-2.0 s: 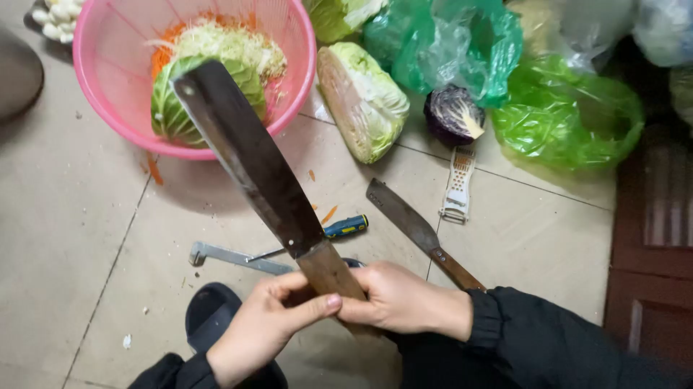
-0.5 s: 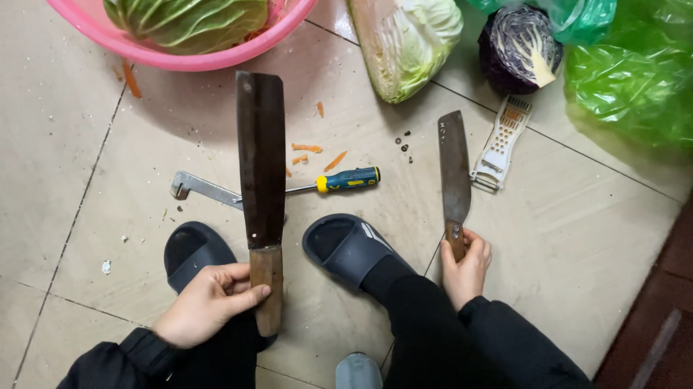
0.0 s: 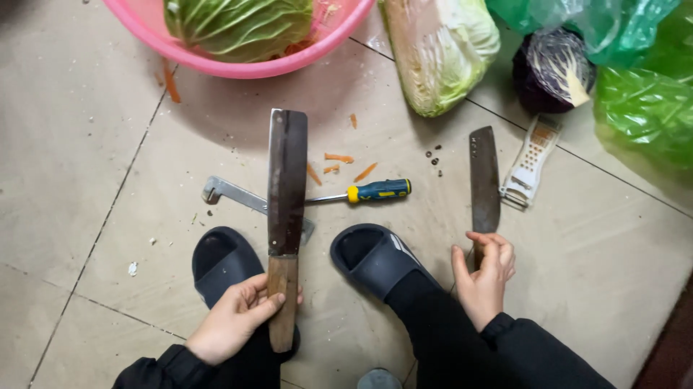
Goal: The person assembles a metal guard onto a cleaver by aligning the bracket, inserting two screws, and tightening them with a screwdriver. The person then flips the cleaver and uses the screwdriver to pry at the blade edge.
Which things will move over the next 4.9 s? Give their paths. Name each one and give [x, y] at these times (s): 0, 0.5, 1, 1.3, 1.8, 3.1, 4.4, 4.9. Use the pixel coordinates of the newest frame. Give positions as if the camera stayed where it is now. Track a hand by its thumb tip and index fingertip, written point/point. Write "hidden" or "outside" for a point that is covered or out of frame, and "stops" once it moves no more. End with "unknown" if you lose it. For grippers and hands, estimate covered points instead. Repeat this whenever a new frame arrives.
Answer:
large cleaver with light wooden handle: [285, 221] [274, 212] [212, 227] [205, 225] [217, 218] [268, 226] [303, 232] [307, 229]
narrow knife with brown wooden handle: [485, 205] [493, 228] stops
slotted metal guard bracket: [254, 202] [254, 202] [280, 206] [279, 215] [282, 217] [434, 203] [346, 237] [347, 226]
left hand: [280, 297]/[296, 284] [251, 287]/[266, 254] [210, 297]/[222, 272] [205, 298]/[218, 272] [215, 279]/[221, 277] [259, 281]/[254, 261] [294, 305]/[298, 295] [298, 298]/[298, 300]
right hand: [455, 252]/[469, 237] [357, 277]/[358, 273] [312, 234]/[319, 205] [320, 235]/[323, 223] [321, 254]/[325, 245] [422, 243]/[420, 225] [382, 208]/[380, 213] [382, 195]/[382, 203]

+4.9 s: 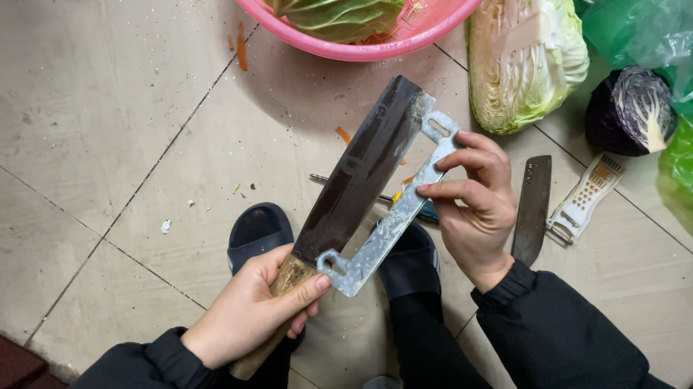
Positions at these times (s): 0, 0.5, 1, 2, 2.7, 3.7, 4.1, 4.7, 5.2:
large cleaver with light wooden handle: [337, 213] [335, 210] [334, 209] [332, 209] [328, 210] [326, 212] stops
slotted metal guard bracket: [401, 214] [395, 198] [395, 193] [389, 188] stops
left hand: [324, 283]/[323, 284] [323, 275]/[329, 268] [320, 264]/[333, 264] [319, 262]/[329, 267] [319, 260]/[326, 265] [319, 264]/[326, 267] [320, 263]/[326, 267] [316, 259]/[323, 264] [317, 260]/[326, 261]
right hand: [418, 184]/[421, 192] [413, 171]/[415, 178] [408, 170]/[411, 176] [404, 166]/[403, 170] [422, 157]/[417, 145] [385, 215]/[404, 190] [387, 213]/[404, 191] [405, 210]/[404, 194] [390, 219]/[379, 226]

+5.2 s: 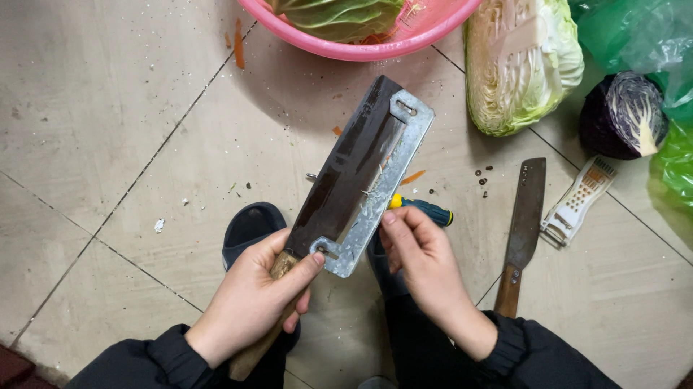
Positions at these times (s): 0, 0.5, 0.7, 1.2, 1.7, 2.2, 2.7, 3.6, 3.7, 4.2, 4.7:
large cleaver with light wooden handle: [324, 212] [280, 207] [244, 209] [241, 210] [235, 205] stops
slotted metal guard bracket: [387, 186] [398, 195] [396, 200] [392, 204] [383, 209] [367, 217] [375, 236] [373, 238] [372, 233] [352, 209] [355, 216]
left hand: [318, 261]/[326, 262] [285, 237]/[295, 237] [255, 225]/[262, 231] [252, 235]/[243, 235] [321, 280]/[321, 258] [318, 270]/[322, 278] [322, 283]/[318, 298] [320, 287]/[320, 303] [318, 282]/[317, 301] [300, 266]/[306, 273] [298, 269]/[296, 274]
right hand: [390, 221]/[379, 228] [389, 228]/[384, 239] [387, 234]/[381, 242] [383, 233]/[373, 241] [372, 241]/[368, 250] [361, 247]/[421, 210] [368, 235]/[448, 193] [413, 192]/[486, 157] [421, 175]/[489, 148] [406, 195]/[428, 162] [336, 235]/[393, 167]

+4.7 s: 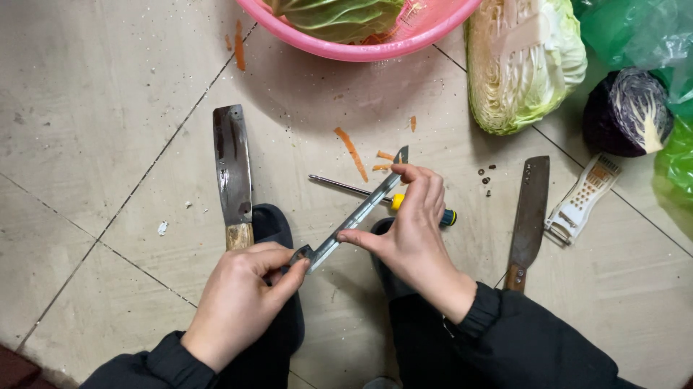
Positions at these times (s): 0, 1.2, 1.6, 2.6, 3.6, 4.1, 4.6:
slotted metal guard bracket: [357, 216] [329, 196] [296, 166] [318, 206] [345, 192] [360, 194] [358, 204]
left hand: [300, 269]/[298, 274] [278, 242]/[292, 265] [257, 235]/[264, 240] [284, 256]/[299, 271] [308, 271]/[319, 277] [254, 311]/[267, 300] [148, 336]/[158, 348]
right hand: [338, 235]/[395, 167] [431, 202]/[415, 167] [363, 218]/[371, 147] [482, 377]/[459, 354] [343, 256]/[344, 251] [354, 257]/[354, 258] [358, 264]/[358, 266]

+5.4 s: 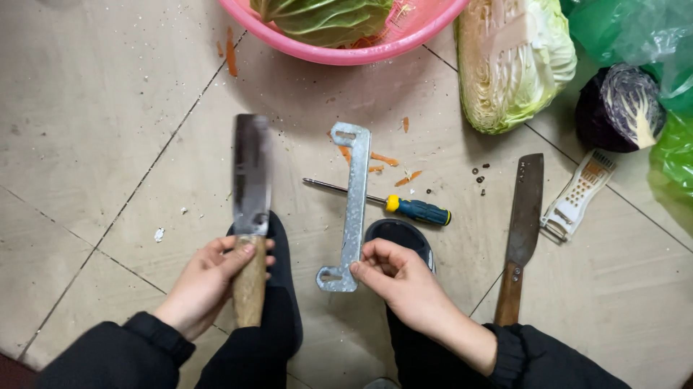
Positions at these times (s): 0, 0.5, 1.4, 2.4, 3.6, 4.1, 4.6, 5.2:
large cleaver with light wooden handle: [251, 214] [312, 206] [336, 213] [335, 214] [333, 215] stops
slotted metal guard bracket: [355, 209] [398, 177] [379, 182] [380, 186] [384, 193] stops
left hand: [249, 251]/[256, 245] [297, 255]/[298, 240] [327, 250]/[327, 249] [325, 246]/[326, 251] [328, 250]/[324, 251] stops
right hand: [357, 270]/[355, 270] [372, 243]/[369, 241] [363, 246]/[363, 244] [362, 249]/[363, 248] [364, 253]/[364, 252] [363, 256]/[360, 254] [368, 255]/[363, 253] [369, 253]/[360, 252]

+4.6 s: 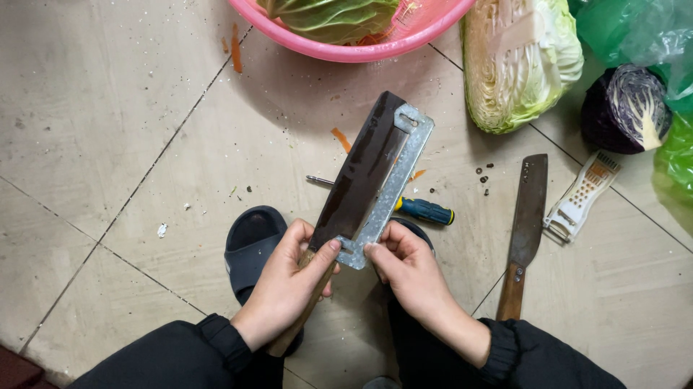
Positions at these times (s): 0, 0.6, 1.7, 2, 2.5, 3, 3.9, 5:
large cleaver with light wooden handle: [341, 213] [340, 213] [322, 209] [321, 209] [323, 213] [333, 213] [337, 213] [339, 216]
slotted metal guard bracket: [391, 190] [390, 190] [367, 178] [366, 178] [370, 181] [383, 182] [389, 183] [392, 185]
small dark screw: [486, 192] [486, 192] [486, 192] [486, 192] [491, 191] [452, 205] hidden hidden
left hand: [334, 248]/[327, 248] [334, 248]/[326, 250] [317, 238]/[310, 243] [317, 238]/[311, 245] [318, 238]/[313, 246] [324, 241]/[325, 245] [327, 242]/[328, 251] [329, 244]/[332, 251]
right hand: [373, 250]/[367, 248] [374, 248]/[365, 247] [469, 362]/[429, 358] [460, 344]/[472, 354] [482, 198]/[497, 197] [448, 213]/[445, 205] [353, 257]/[344, 252] [356, 256]/[344, 255]

